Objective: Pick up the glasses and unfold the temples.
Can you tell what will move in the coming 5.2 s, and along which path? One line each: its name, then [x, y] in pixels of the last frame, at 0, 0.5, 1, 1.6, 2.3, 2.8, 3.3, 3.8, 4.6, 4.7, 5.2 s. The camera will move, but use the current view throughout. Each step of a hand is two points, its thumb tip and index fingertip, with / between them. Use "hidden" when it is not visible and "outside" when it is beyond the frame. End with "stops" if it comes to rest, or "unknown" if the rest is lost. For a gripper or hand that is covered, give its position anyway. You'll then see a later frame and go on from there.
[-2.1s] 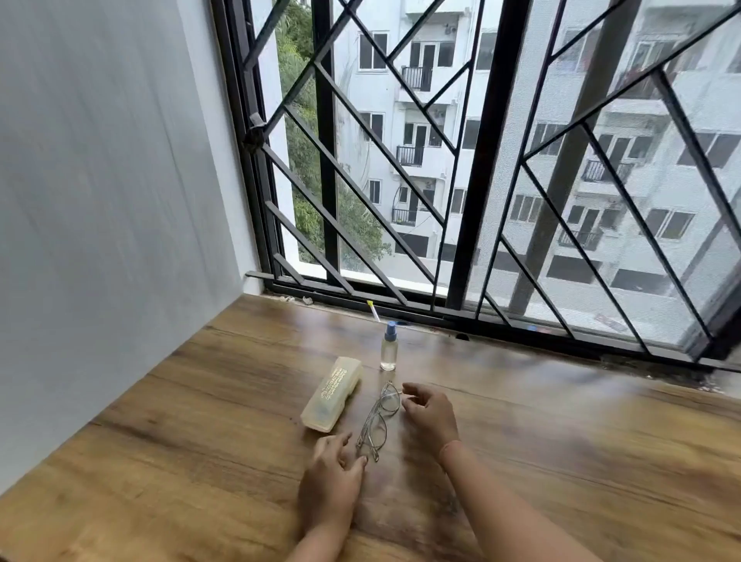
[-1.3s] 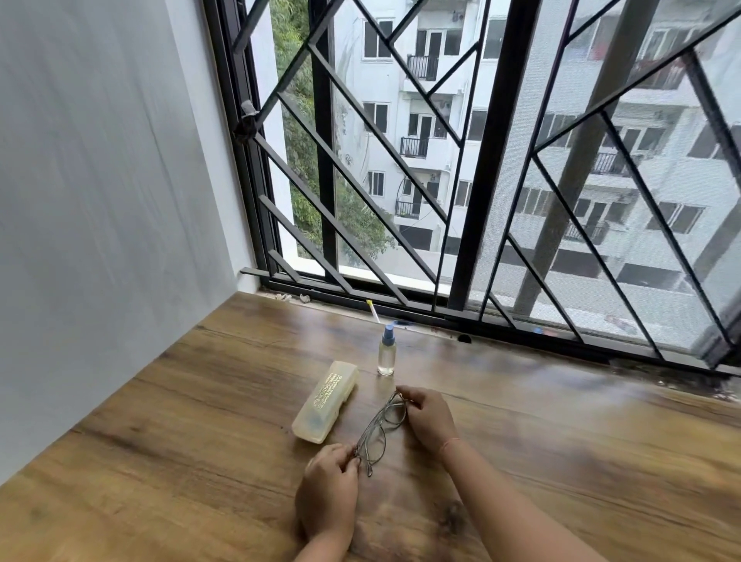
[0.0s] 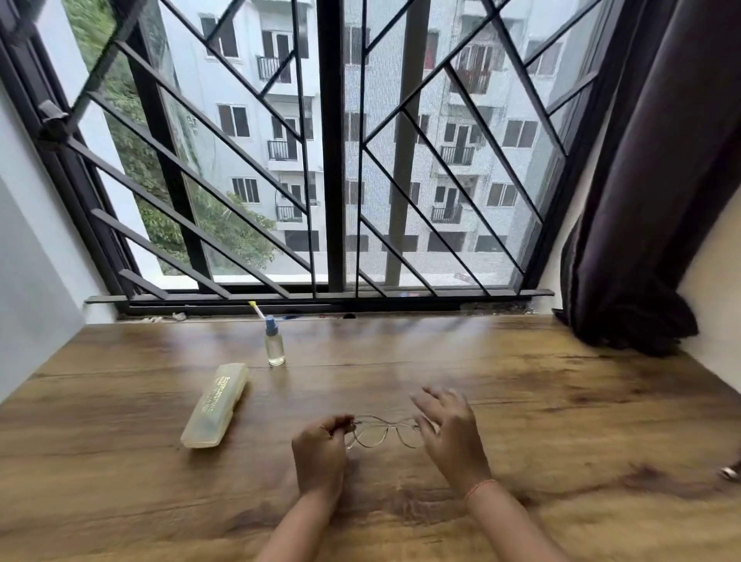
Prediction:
clear-framed eyeglasses: [389, 429] [383, 411] [409, 385] [411, 389] [404, 390] [381, 377] [380, 379] [385, 373] [383, 373] [382, 375] [392, 373]
left hand: [343, 427]/[351, 415] [357, 406]/[362, 388] [367, 404]/[367, 389] [373, 398]/[374, 389] [360, 389]/[364, 378] [342, 380]/[337, 366] [343, 379]/[343, 367] [341, 377]/[339, 363] [338, 373]/[334, 359] stops
right hand: [417, 420]/[409, 399] [399, 415]/[397, 413] [402, 390]/[408, 386] [404, 399]/[412, 390] [393, 391]/[400, 388] [447, 360]/[442, 355] [406, 374]/[409, 374] [407, 361]/[404, 358] [443, 357]/[445, 344] [444, 364]/[444, 347] [426, 358]/[435, 346]

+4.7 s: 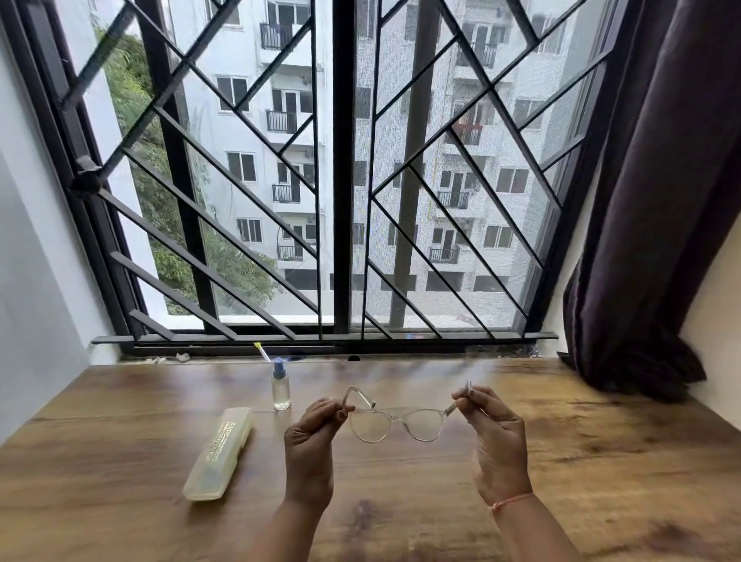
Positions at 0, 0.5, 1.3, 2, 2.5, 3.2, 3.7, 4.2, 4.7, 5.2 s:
clear-framed eyeglasses: [397, 422] [405, 420] [372, 399] [396, 395] [396, 402] [398, 405] [402, 405] [401, 412] [384, 457] [377, 492]
left hand: [352, 419]/[347, 405] [347, 418]/[344, 406] [419, 427]/[415, 452] [360, 377]/[362, 381] [346, 382]/[350, 388] [349, 386]/[356, 404] [348, 412]/[344, 389] [350, 411]/[351, 395] [336, 458]/[338, 444] [332, 492]/[334, 480]
right hand: [460, 411]/[458, 393] [438, 404]/[447, 392] [404, 413]/[406, 404] [458, 403]/[462, 382] [434, 413]/[440, 389] [439, 410]/[445, 394] [445, 410]/[451, 395] [442, 413]/[447, 400] [428, 456]/[426, 436] [424, 488]/[418, 472]

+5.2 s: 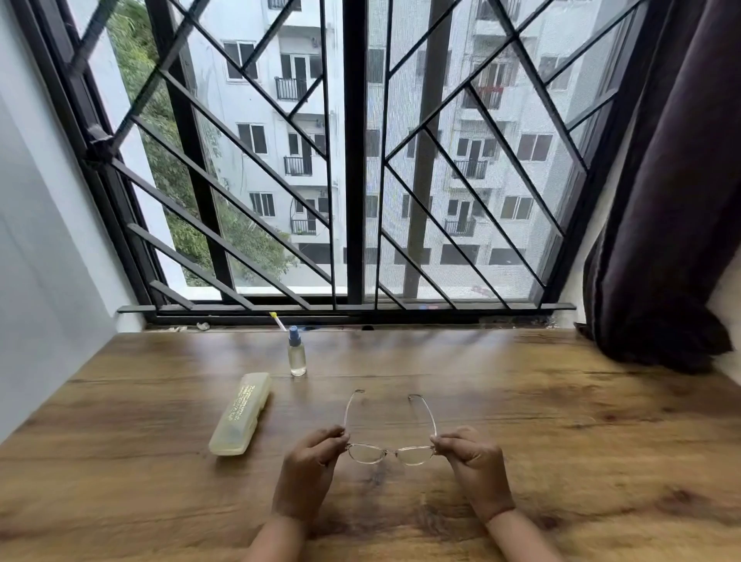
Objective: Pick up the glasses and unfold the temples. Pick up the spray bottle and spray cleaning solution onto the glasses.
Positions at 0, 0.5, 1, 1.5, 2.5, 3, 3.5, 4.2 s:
clear-framed eyeglasses: [390, 452] [388, 469] [376, 479] stops
small spray bottle with blue nozzle: [296, 353] [296, 353] [296, 353] [296, 353] [387, 350] [500, 407] [501, 426] [498, 435]
left hand: [347, 450]/[349, 440] [347, 470]/[346, 448] [305, 432]/[311, 415] [296, 366]/[298, 351] [385, 377]/[406, 355] [495, 438]/[525, 420] [493, 460]/[523, 440] [471, 454]/[480, 414]
right hand: [436, 450]/[430, 435] [438, 462]/[426, 443] [454, 425]/[443, 403] [326, 358]/[329, 349] [399, 374]/[379, 354] [505, 440]/[480, 417] [505, 456]/[483, 434] [530, 452]/[519, 416]

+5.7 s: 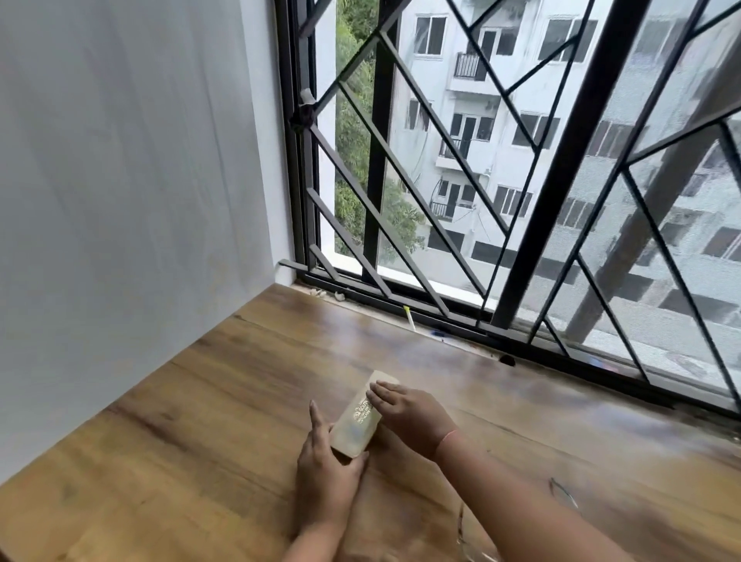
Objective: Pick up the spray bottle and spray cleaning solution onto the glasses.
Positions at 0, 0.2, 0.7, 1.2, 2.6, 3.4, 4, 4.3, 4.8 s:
clear-framed eyeglasses: [475, 549] [475, 549] [475, 549] [475, 549] [475, 549] [475, 549] [475, 549] [475, 549] [504, 530]
translucent yellowish glasses case: [360, 417] [359, 418] [354, 425] [364, 418] [359, 419] [359, 437] outside stops
left hand: [370, 464]/[314, 410] [368, 459]/[310, 406] [362, 458]/[300, 405] [373, 452]/[287, 407] [385, 461]/[312, 422] [380, 461]/[307, 424] [412, 476]/[408, 449] [453, 526]/[481, 519] [482, 517]/[483, 514]
right hand: [394, 446]/[374, 419] [393, 440]/[376, 418] [380, 396]/[371, 385] [367, 370]/[361, 373] [406, 398]/[378, 370] [431, 416]/[399, 377] [631, 539]/[600, 476] outside outside

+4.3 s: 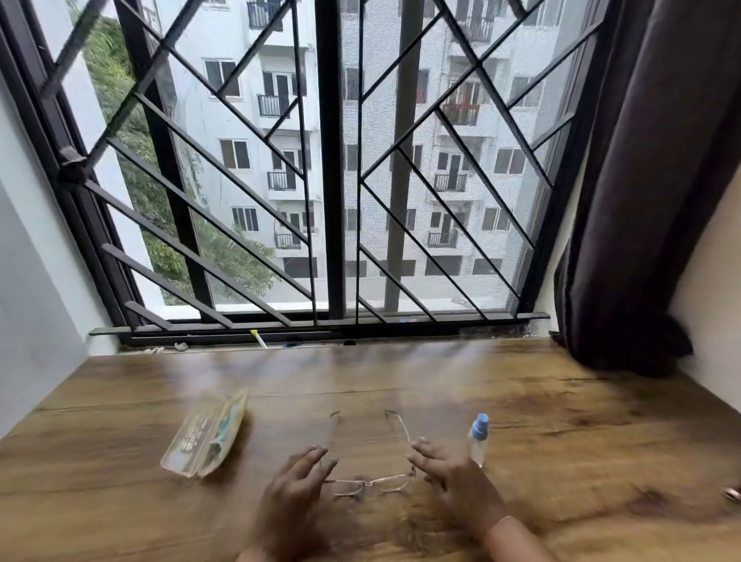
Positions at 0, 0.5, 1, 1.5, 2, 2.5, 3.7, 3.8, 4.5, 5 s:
clear-framed eyeglasses: [368, 484] [371, 469] [384, 324] [395, 256] [387, 258] [383, 263] [390, 273] [392, 272] [388, 260] [392, 257]
small spray bottle with blue nozzle: [477, 442] [477, 442] [477, 442] [477, 442] [477, 442] [461, 387] [456, 333] [443, 313] [395, 290] [422, 289]
left hand: [315, 476]/[334, 459] [331, 455]/[336, 455] [331, 323]/[334, 298] [332, 246]/[336, 231] [331, 245]/[333, 231] [331, 251]/[329, 239] [335, 260]/[337, 249] [337, 257]/[338, 246] [344, 250]/[347, 239] [337, 243]/[342, 235]
right hand: [432, 480]/[407, 458] [418, 439]/[412, 450] [436, 312]/[428, 308] [460, 256]/[457, 225] [452, 463]/[472, 428] [454, 364]/[445, 332] [437, 324]/[457, 267] [419, 311]/[455, 245] [374, 295]/[392, 238] [385, 284]/[427, 235]

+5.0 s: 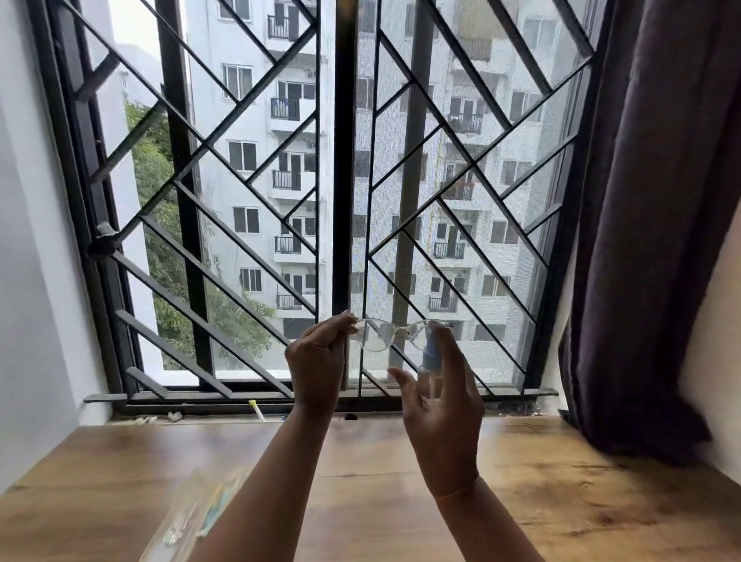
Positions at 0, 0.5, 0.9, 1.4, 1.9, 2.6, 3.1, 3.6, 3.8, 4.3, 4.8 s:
clear-framed eyeglasses: [398, 333] [400, 335] [396, 333] [394, 333] [391, 336] [392, 340] [392, 342] [390, 343] [389, 344] [390, 347] [388, 350]
small spray bottle with blue nozzle: [432, 373] [455, 374] [453, 379] [461, 388] [491, 438] [493, 525] [492, 540] [492, 540] [490, 549] stops
left hand: [348, 322]/[353, 315] [345, 324]/[349, 313] [339, 323]/[343, 308] [340, 321]/[342, 307] [338, 326]/[339, 312] [340, 330]/[338, 317] [339, 332]/[338, 319] [336, 333]/[337, 322] [336, 335]/[336, 323] [334, 339]/[337, 325] [332, 342]/[334, 329]
right hand: [394, 366]/[435, 321] [417, 364]/[457, 323] [418, 371]/[449, 333] [425, 368]/[464, 336] [464, 436]/[482, 420] [461, 530]/[473, 506] [467, 550]/[478, 523] [446, 548]/[482, 511] [479, 500]/[494, 470] [455, 363]/[456, 340] [434, 350]/[432, 331]

